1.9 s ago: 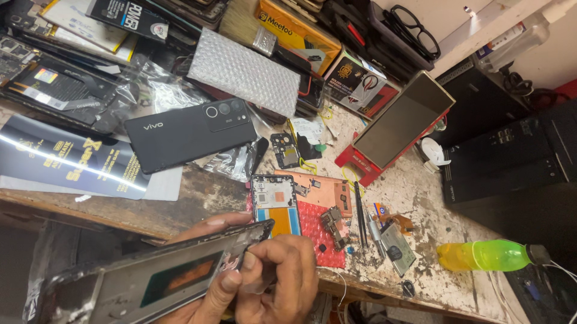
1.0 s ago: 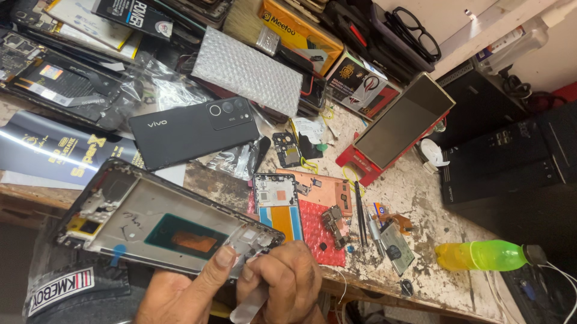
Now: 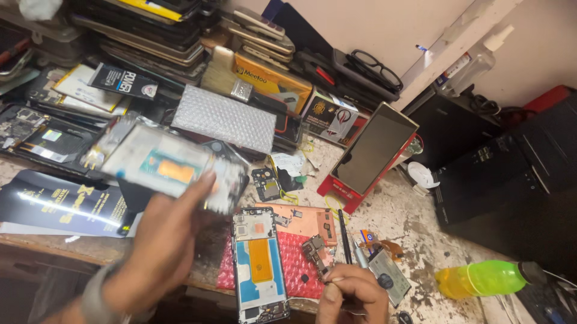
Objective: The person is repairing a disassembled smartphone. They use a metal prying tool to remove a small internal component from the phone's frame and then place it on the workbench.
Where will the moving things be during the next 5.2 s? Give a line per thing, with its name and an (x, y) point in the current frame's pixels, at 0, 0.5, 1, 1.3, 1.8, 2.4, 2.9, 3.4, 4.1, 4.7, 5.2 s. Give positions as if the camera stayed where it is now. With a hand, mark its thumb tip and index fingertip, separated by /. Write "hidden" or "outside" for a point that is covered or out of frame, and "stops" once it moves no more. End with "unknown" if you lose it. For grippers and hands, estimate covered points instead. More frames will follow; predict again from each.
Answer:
silver phone frame with green and copper patch: (167, 165) (211, 107) (207, 110) (207, 117) stops
tiny black phone component: hidden hidden hidden hidden (298, 261) (275, 257) (266, 251) (270, 258) (268, 257) (265, 252) (268, 218)
left hand: (204, 179)/(218, 174) (229, 92)/(246, 98) (229, 102)/(230, 123) (230, 113)/(236, 132) (267, 263)/(271, 259) (265, 267)/(264, 265) (255, 255)/(261, 256) (258, 265)/(265, 259) (254, 270)/(252, 267) (256, 259)/(253, 254) (242, 254)/(242, 239)
right hand: (331, 283)/(344, 283) (336, 276)/(346, 279) (339, 277)/(344, 276) (337, 268)/(343, 268) (305, 261)/(308, 258) (281, 259)/(284, 254) (272, 265)/(280, 250) (276, 260)/(280, 255) (275, 260)/(278, 256) (271, 256)/(281, 245) (273, 222)/(271, 215)

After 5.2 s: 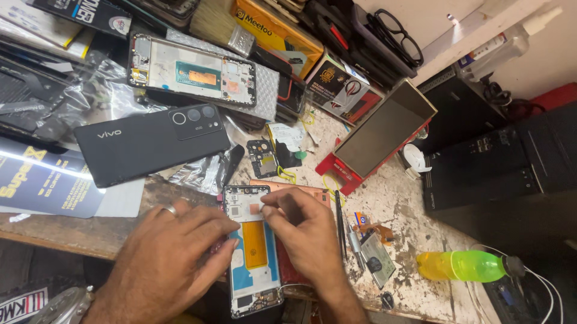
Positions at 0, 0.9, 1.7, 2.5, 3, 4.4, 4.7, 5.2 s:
flat metal prying tool: hidden (285, 192) (321, 218) hidden hidden hidden hidden hidden
tiny black phone component: (262, 206) (257, 199) (281, 223) (269, 233) (274, 244) (274, 264) (273, 266) hidden
left hand: (231, 249)/(232, 231) (236, 231)/(236, 216) (273, 235)/(267, 226) (256, 241)/(253, 235) (266, 246)/(272, 249) (270, 279)/(260, 263) (255, 286)/(248, 270) (209, 282)/(195, 262)
right hand: (268, 212)/(266, 203) (264, 197)/(264, 186) (291, 224)/(298, 210) (281, 245)/(283, 234) (280, 249)/(283, 244) (274, 264)/(282, 257) (280, 263)/(285, 258) (305, 319)/(312, 320)

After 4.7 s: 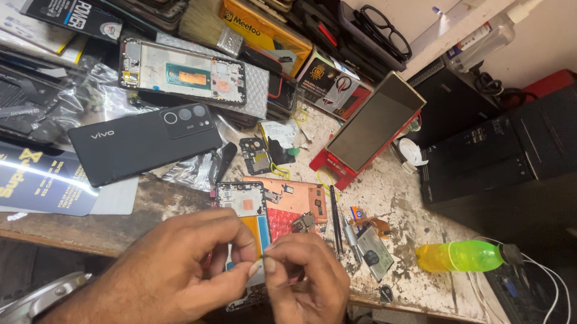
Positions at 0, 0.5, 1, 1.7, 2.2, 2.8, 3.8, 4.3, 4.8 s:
phone frame with blue and orange patch: (246, 238) (246, 238) (246, 238) (248, 262) (232, 281) (232, 293) (242, 287) (242, 288) (234, 295)
tiny black phone component: (262, 257) hidden hidden hidden hidden hidden (235, 259) (236, 262) (230, 266)
left hand: (244, 276)/(238, 262) (203, 276)/(190, 258) (224, 296)/(224, 287) outside/(207, 315) (213, 269)/(210, 213) (215, 279)/(220, 224) (223, 291)/(232, 245) (218, 292)/(231, 246) (222, 285)/(226, 245)
right hand: (268, 254)/(274, 249) (300, 312)/(307, 313) (305, 320)/(311, 320) (275, 276)/(277, 273) (259, 303)/(262, 296) (248, 266)/(250, 259) (239, 264)/(253, 256) (241, 272)/(262, 250) (241, 274)/(248, 262)

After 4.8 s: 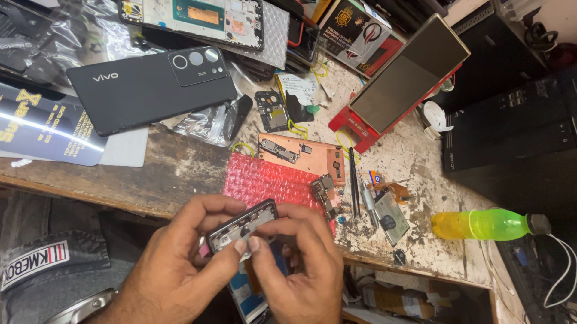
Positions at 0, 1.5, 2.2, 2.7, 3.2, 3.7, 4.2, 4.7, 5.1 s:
phone frame with blue and orange patch: (251, 263) (238, 280) (236, 284) (236, 285) (237, 285) (233, 289) (227, 280) (242, 269) (243, 275)
tiny black phone component: (245, 231) (238, 236) hidden hidden hidden (240, 241) (234, 235) (242, 224) (246, 226)
left hand: (236, 250)/(241, 208) (231, 246)/(242, 220) (231, 243)/(238, 220) (233, 243)/(238, 217) (231, 251)/(235, 222) (238, 255)/(239, 220) (226, 247)/(230, 219) (242, 239)/(244, 211) (246, 242)/(254, 214)
right hand: (257, 240)/(265, 228) (254, 234)/(260, 210) (245, 238)/(252, 214) (248, 240)/(253, 217) (247, 241)/(256, 219) (259, 241)/(256, 219) (267, 240)/(265, 217) (316, 223)/(323, 212) (316, 223)/(322, 215)

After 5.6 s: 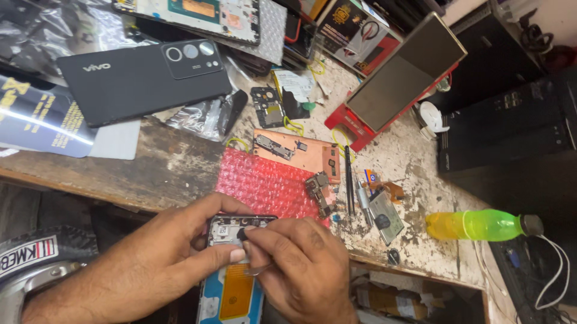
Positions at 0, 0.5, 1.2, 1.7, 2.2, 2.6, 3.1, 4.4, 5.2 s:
small black square pad: (243, 233) (243, 234) (243, 235) (243, 238) (242, 234) (242, 235) (241, 235) (242, 240) (281, 231)
left hand: (238, 252)/(251, 216) (237, 250)/(252, 215) (231, 243)/(249, 222) (230, 248)/(250, 225) (230, 237)/(248, 218) (235, 238)/(250, 218) (228, 241)/(248, 218) (228, 261)/(251, 225) (238, 247)/(253, 220)
right hand: (251, 249)/(254, 230) (249, 251)/(251, 230) (273, 239)/(283, 212) (253, 239)/(258, 215) (248, 242)/(255, 213) (247, 237)/(252, 213) (261, 238)/(253, 213) (244, 256)/(252, 235) (289, 232)/(288, 227)

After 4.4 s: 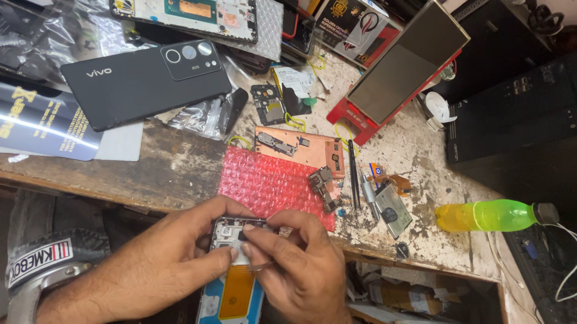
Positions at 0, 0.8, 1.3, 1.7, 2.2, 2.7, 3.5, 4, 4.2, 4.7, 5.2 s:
phone frame with blue and orange patch: (233, 284) (234, 286) (229, 276) (221, 267) (224, 268) (228, 273) (232, 276) (231, 276) (231, 277) (231, 278) (237, 277)
flat metal prying tool: (258, 265) hidden hidden hidden (374, 248) (300, 248) (282, 256) (283, 258) (279, 257) (292, 262) (281, 256)
small black square pad: (243, 236) (281, 226) (298, 211) (283, 196) stops
tiny black phone component: hidden (243, 235) (239, 228) (235, 223) (231, 216) (234, 221) (240, 228) (238, 228) hidden hidden hidden
left hand: (231, 257)/(252, 221) (240, 244)/(253, 217) (230, 230)/(242, 216) (222, 216)/(232, 202) (218, 225)/(236, 207) (221, 229)/(244, 211) (242, 237)/(251, 210) (236, 241)/(243, 213) (236, 238)/(244, 215) (237, 238)/(246, 214) (237, 243)/(245, 214)
right hand: (246, 252)/(252, 231) (291, 227)/(289, 222) (307, 216)/(307, 215) (285, 203)/(292, 194) (413, 241)/(352, 227) (293, 239)/(290, 228) (284, 249)/(288, 243) (284, 251)/(289, 245) (282, 253)/(287, 246) (283, 247)/(280, 243) (287, 249)/(288, 244)

